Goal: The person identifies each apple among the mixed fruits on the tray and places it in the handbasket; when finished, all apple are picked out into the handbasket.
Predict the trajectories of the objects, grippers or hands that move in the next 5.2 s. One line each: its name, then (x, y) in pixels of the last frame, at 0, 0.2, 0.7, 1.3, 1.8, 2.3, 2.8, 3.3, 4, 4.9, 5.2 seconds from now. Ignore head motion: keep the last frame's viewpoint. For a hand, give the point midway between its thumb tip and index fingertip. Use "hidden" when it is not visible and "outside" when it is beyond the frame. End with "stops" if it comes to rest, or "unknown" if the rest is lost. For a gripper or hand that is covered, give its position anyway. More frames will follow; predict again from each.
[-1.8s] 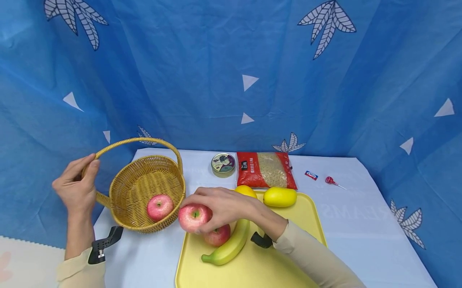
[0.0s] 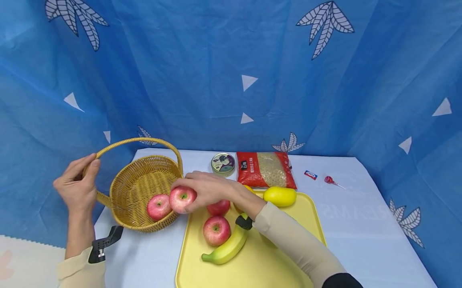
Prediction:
pink-red apple: (183, 199) (181, 197) (177, 193) (171, 188) (169, 186) (168, 187) (166, 195) (164, 198) (160, 205) (160, 202) (160, 197)
pink-red apple: (160, 207) (160, 207) (160, 207) (160, 207) (160, 207) (160, 207) (150, 214) (145, 215) (138, 212) stops
right hand: (175, 204) (174, 201) (169, 196) (164, 189) (162, 188) (161, 188) (159, 198) (157, 202) (152, 209) (154, 206) (154, 200)

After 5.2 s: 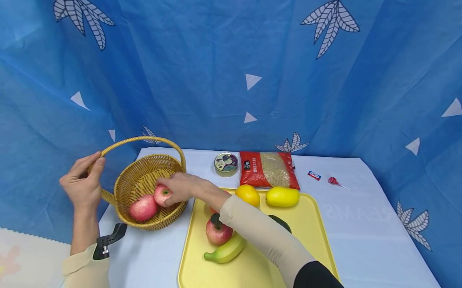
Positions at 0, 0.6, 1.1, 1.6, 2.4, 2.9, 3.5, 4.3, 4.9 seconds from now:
pink-red apple: (164, 195) (153, 199) (158, 193) (156, 193) (161, 194) (164, 200) (163, 203) (162, 207) (162, 207)
right hand: (157, 199) (146, 202) (151, 196) (148, 197) (154, 196) (158, 203) (157, 207) stops

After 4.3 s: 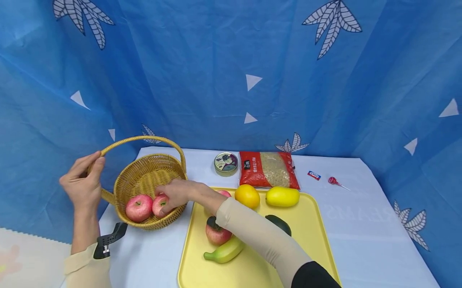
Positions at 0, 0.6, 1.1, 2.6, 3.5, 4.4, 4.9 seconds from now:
right hand: (155, 208) (155, 207) (155, 205) (199, 204) (212, 219) (213, 231) (212, 235)

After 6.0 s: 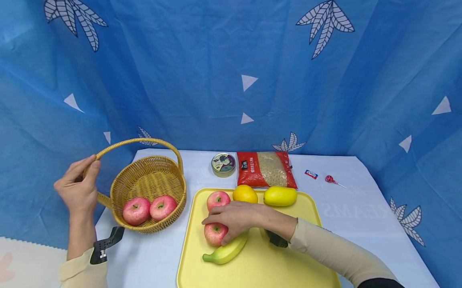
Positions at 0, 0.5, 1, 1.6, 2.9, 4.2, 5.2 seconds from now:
red-yellow apple: (217, 232) (216, 232) (217, 232) (216, 233) (207, 226) (194, 210) (185, 199)
right hand: (211, 237) (211, 237) (211, 238) (210, 238) (200, 230) (186, 214) (177, 202)

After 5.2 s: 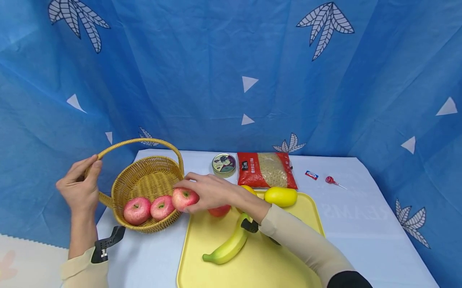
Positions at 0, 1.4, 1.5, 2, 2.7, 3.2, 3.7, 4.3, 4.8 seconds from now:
pink-red apple: (162, 208) (162, 208) (162, 208) (162, 208) (162, 208) (162, 208) (162, 208) (156, 213) (149, 215)
red-yellow apple: (186, 198) (174, 193) (174, 192) (170, 191) (169, 188) (170, 186) (169, 186) (168, 191) (166, 197)
pink-red apple: (137, 211) (137, 211) (137, 211) (137, 211) (137, 211) (137, 211) (137, 211) (135, 205) (134, 201)
right hand: (177, 201) (165, 195) (165, 194) (163, 192) (161, 189) (163, 187) (162, 187) (161, 191) (160, 198)

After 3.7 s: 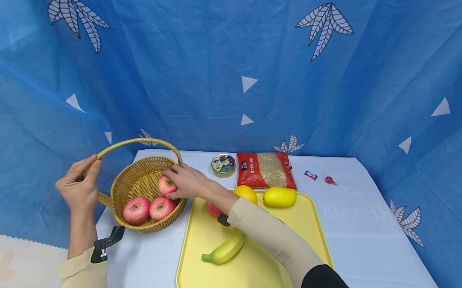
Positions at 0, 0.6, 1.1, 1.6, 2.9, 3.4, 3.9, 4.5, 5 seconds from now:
pink-red apple: (162, 209) (155, 213) (148, 214) (139, 213) (134, 206) stops
red-yellow apple: (168, 186) (167, 191) (165, 197) (160, 206) (154, 210) (151, 212) stops
pink-red apple: (136, 211) (134, 205) (133, 201) (133, 194) (133, 185) stops
right hand: (161, 187) (161, 191) (159, 197) (155, 208) (148, 211) stops

